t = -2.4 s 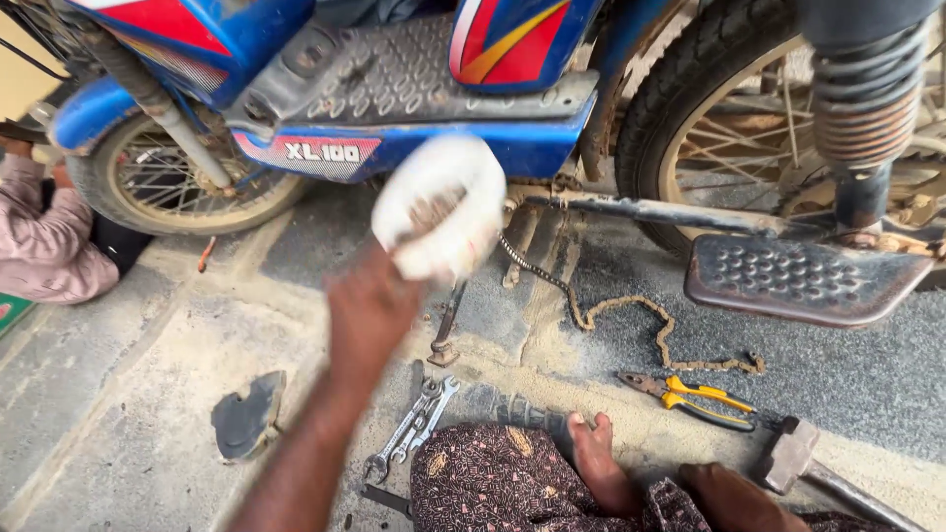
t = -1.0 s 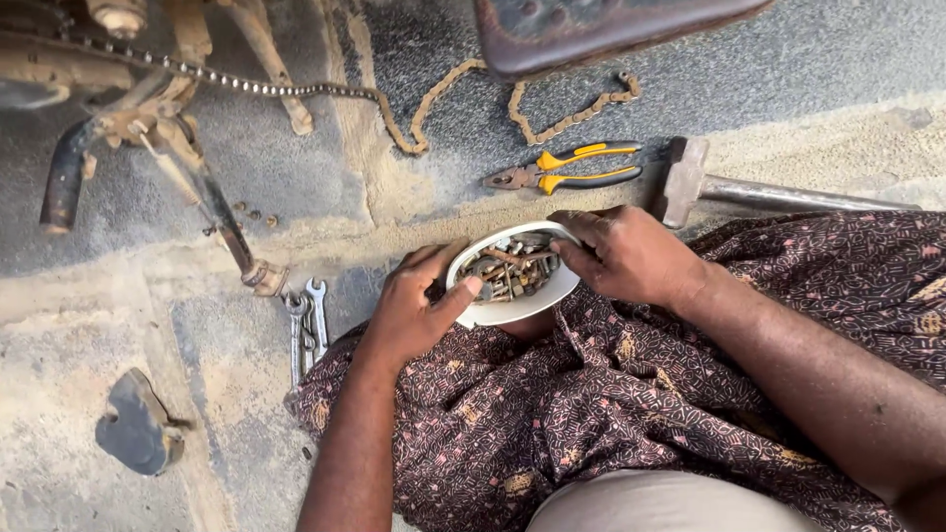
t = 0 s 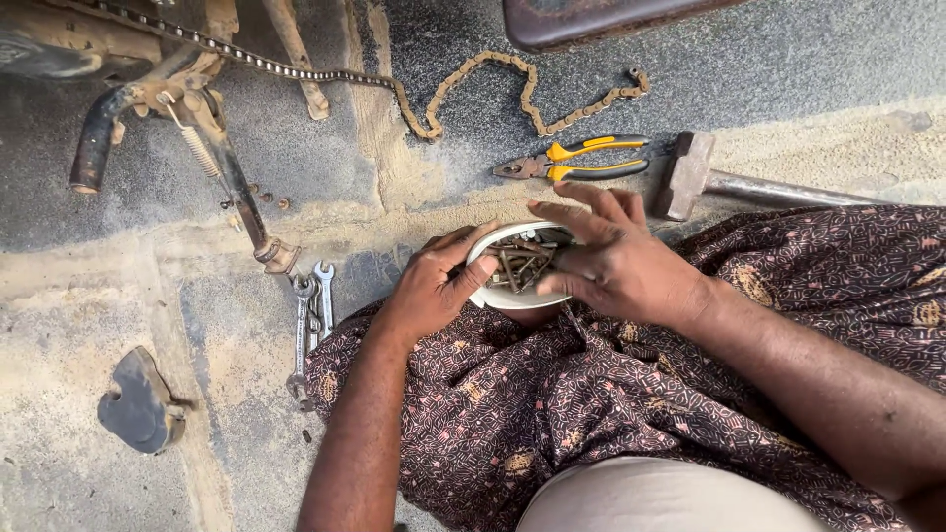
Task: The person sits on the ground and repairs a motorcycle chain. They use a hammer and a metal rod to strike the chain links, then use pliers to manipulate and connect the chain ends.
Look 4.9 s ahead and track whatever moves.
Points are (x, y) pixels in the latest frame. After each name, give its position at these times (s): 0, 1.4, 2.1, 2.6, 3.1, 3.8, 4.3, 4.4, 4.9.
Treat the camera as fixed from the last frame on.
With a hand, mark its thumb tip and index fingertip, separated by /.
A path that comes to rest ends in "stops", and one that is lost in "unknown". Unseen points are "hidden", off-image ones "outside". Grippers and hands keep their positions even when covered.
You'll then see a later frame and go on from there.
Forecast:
left hand: (494, 261)/(495, 224) (514, 265)/(508, 224) stops
right hand: (547, 302)/(557, 279) (553, 262)/(534, 251) (552, 257)/(548, 243) (540, 257)/(532, 230) (550, 260)/(539, 244) (550, 272)/(545, 263) (570, 268)/(522, 251) (578, 267)/(527, 246) (549, 292)/(527, 284)

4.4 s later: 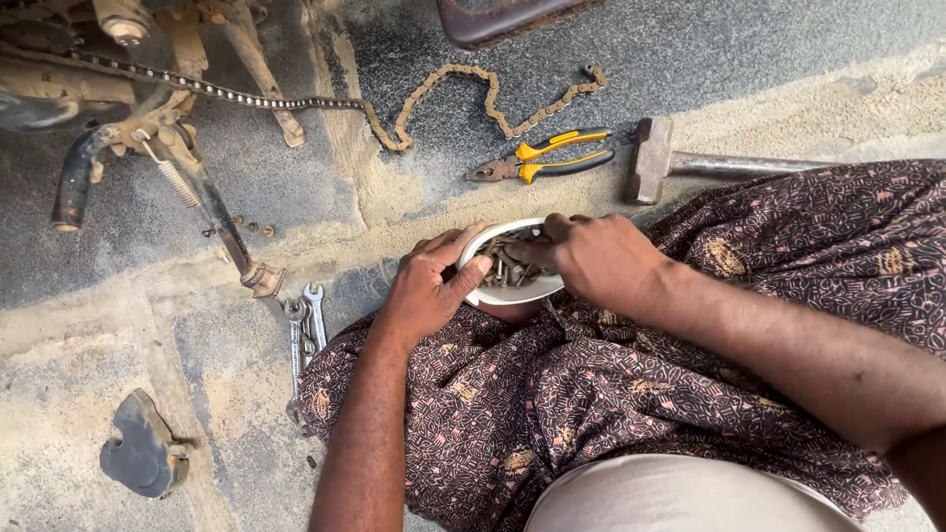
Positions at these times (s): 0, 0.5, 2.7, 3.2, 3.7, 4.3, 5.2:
rusty motorcycle chain: (402, 118) (402, 118) (402, 129) (399, 130) (401, 134) (383, 146) (436, 111)
right hand: (556, 264)/(504, 249) (531, 292)/(510, 286) (621, 78)/(580, 77) (611, 80)/(607, 71) (609, 95)/(602, 82) (624, 86)/(617, 78) (562, 122)/(558, 108)

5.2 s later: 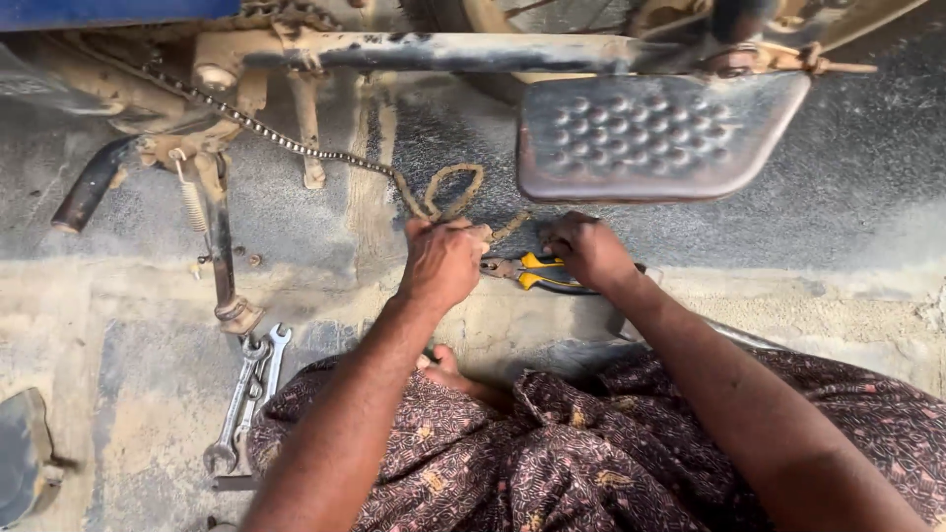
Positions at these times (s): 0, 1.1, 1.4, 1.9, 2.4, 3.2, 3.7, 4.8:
metal-handled hammer: (639, 303) (639, 303) (639, 303) (639, 303) (639, 303) (639, 303) (639, 303) (651, 287)
left hand: (473, 247)/(484, 236) (484, 246)/(497, 231) (484, 246)/(497, 231) (488, 246)/(505, 238) (490, 254)/(506, 246) (480, 253)/(490, 251) stops
right hand: (548, 245)/(547, 232) (569, 235)/(557, 224) (577, 230)/(567, 229) (597, 221)/(596, 215) (549, 244)/(547, 224) (556, 245)/(551, 231) (559, 244)/(552, 230) (652, 302)/(679, 293)

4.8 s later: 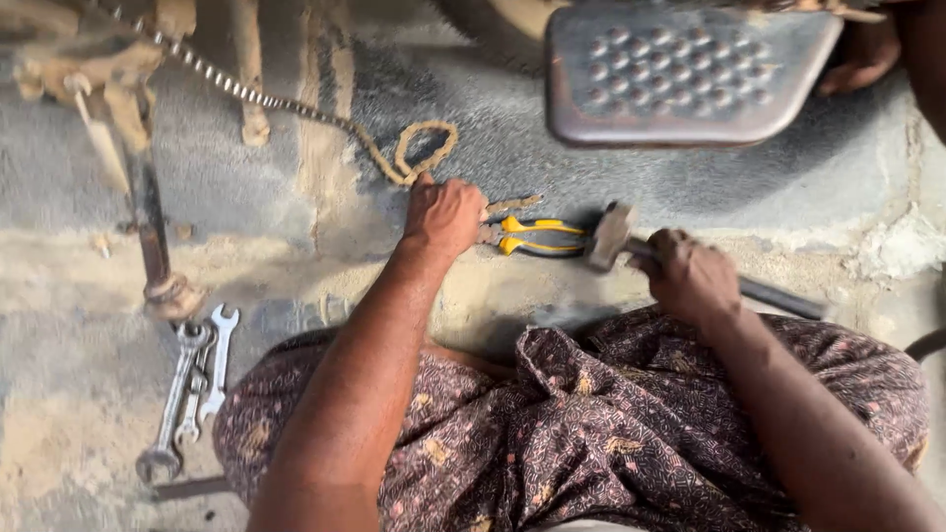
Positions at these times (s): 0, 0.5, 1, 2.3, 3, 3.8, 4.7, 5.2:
metal-handled hammer: (639, 248) (569, 189) (581, 183) (551, 185) (589, 190) (621, 190) (642, 228) (642, 228)
left hand: (474, 216)/(471, 219) (467, 223)/(461, 219) (469, 228)/(465, 225) (467, 230)/(476, 225) (477, 228)/(477, 220) (485, 233)/(482, 214) (504, 224)/(499, 202) (516, 215)/(526, 205)
right hand: (637, 264)/(659, 255) (573, 211)/(584, 206) (576, 200)/(583, 199) (557, 202)/(579, 220) (584, 204)/(603, 207) (617, 207)/(644, 209) (546, 212)/(539, 196) (547, 213)/(546, 201)

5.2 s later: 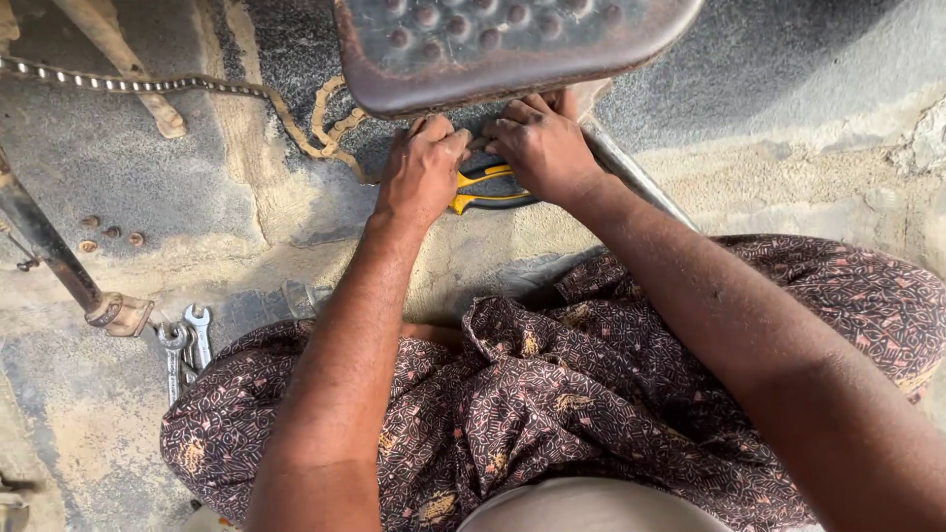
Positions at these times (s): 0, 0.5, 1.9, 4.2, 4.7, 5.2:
rusty motorcycle chain: (321, 130) (315, 134) (317, 118) hidden (291, 84) (291, 84)
short metal punch rod: hidden hidden hidden hidden outside (153, 508)
left hand: (459, 155)/(467, 141) (464, 158)/(459, 142) (480, 168)/(455, 126) (238, 522)/(227, 520) outside (137, 530)/(108, 527)
right hand: (493, 148)/(491, 132) (490, 152)/(490, 138) (503, 137)/(503, 95) unknown

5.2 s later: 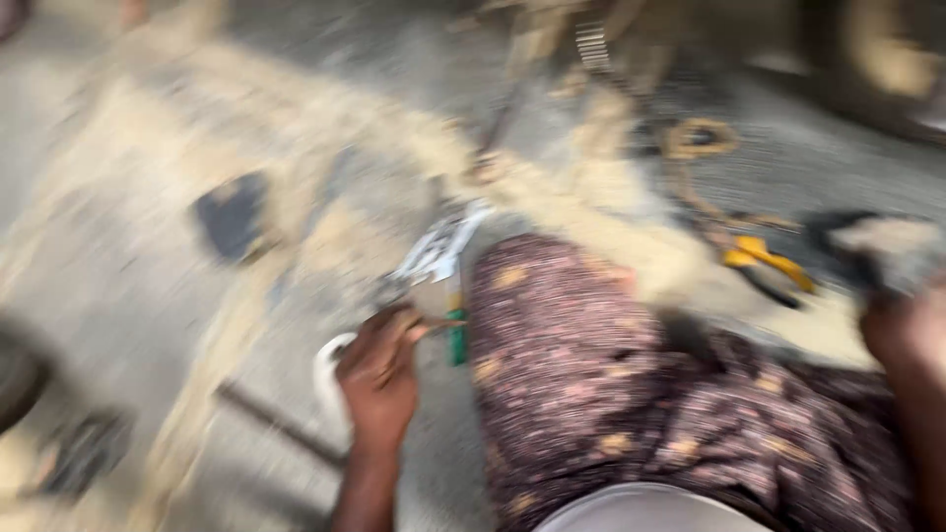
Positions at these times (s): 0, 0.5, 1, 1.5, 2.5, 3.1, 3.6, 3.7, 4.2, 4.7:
rusty motorcycle chain: (686, 145) (686, 145) (682, 138) (687, 139) (663, 142) (665, 149) (666, 154) (667, 153) (663, 155) (662, 158)
yellow and black pliers: (758, 260) (758, 260) (758, 260) (709, 268) (675, 306) stops
short metal punch rod: (440, 322) (653, 244) (699, 192) (672, 181) (623, 162) (621, 170) (627, 170) (628, 174) stops
left hand: (416, 330)/(413, 313) (673, 247)/(681, 233) (711, 198)/(714, 190) (698, 247)/(683, 247) (625, 159)/(624, 157) (623, 172)/(622, 155) (631, 182)/(627, 165) (628, 188)/(628, 165) (632, 191)/(634, 172) (635, 191)/(637, 177)
right hand: (872, 292)/(898, 292) (794, 247)/(808, 214) (737, 239)/(744, 216) (719, 258)/(719, 248) (628, 217)/(635, 199) (641, 214)/(641, 195) stops

